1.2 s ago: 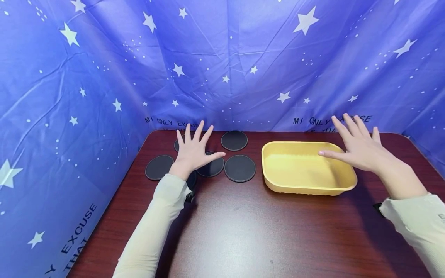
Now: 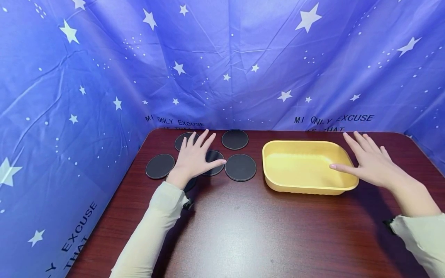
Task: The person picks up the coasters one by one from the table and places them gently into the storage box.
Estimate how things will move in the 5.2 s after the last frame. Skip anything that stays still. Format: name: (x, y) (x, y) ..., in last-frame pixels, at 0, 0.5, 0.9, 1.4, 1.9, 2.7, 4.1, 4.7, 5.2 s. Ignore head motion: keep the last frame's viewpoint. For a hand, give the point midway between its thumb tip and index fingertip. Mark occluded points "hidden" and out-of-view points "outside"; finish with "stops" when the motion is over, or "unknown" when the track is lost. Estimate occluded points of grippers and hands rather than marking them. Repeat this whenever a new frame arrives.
left hand: (222, 148) (221, 151) (218, 152) (210, 154) (200, 155) (179, 156) (149, 164) (150, 165) (155, 164)
right hand: (343, 148) (347, 154) (350, 158) (350, 162) (351, 166) (350, 169) stops

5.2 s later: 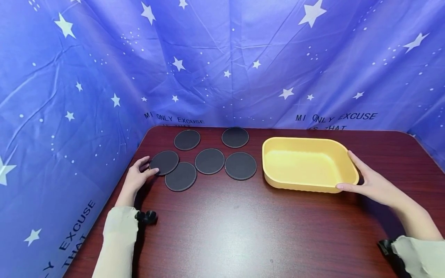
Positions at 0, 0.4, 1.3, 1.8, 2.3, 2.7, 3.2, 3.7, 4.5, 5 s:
round black coaster: (164, 163) (164, 162) (164, 161) (168, 160) (168, 159) (168, 159) (170, 158) (180, 158) (195, 154) (208, 153)
left hand: (154, 163) (154, 164) (160, 163) (163, 160) (157, 159) (156, 159) (159, 158) (169, 157) (183, 154) (195, 153)

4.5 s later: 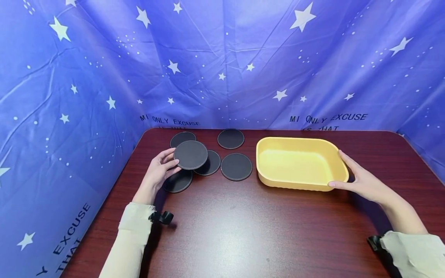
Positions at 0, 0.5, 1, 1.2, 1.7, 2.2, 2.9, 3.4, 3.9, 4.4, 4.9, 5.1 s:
round black coaster: (191, 155) (203, 154) (212, 154) (216, 154) (228, 154) (243, 153) (265, 154) (277, 154) (288, 156) (304, 159) (310, 166) (312, 168)
left hand: (179, 155) (191, 154) (200, 153) (204, 153) (216, 152) (231, 150) (252, 150) (264, 150) (276, 150) (293, 151) (302, 159) (305, 161)

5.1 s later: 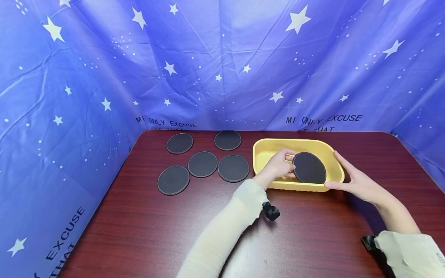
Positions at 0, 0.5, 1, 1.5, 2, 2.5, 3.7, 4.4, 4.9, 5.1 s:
left hand: (301, 162) (299, 165) (299, 166) (297, 165) (302, 161) (306, 158) (289, 163) (261, 168) (237, 169) (226, 168)

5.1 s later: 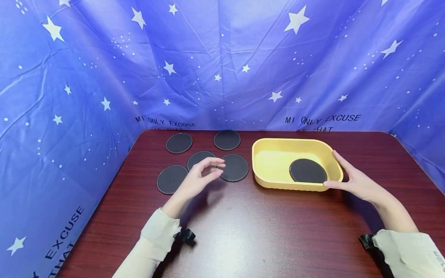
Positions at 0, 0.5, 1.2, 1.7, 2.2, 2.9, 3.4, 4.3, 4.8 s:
round black coaster: (172, 180) (172, 180) (172, 180) (172, 180) (176, 179) (181, 178) (186, 182) (187, 176) (193, 170)
left hand: (225, 168) (197, 166) (166, 169) (158, 176) (157, 173) (166, 176) (172, 180) (173, 174) (179, 168)

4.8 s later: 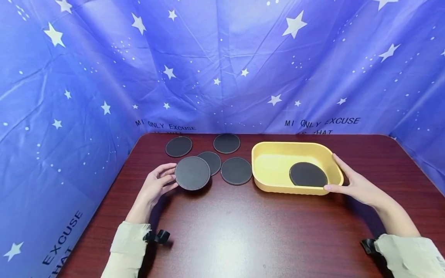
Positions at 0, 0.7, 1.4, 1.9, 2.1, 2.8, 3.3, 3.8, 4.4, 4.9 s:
round black coaster: (193, 173) (204, 167) (215, 163) (228, 159) (232, 157) (254, 155) (272, 157) (286, 161) (297, 170) (302, 173)
left hand: (178, 171) (189, 166) (200, 161) (212, 156) (218, 154) (240, 150) (258, 151) (274, 153) (289, 161) (290, 164)

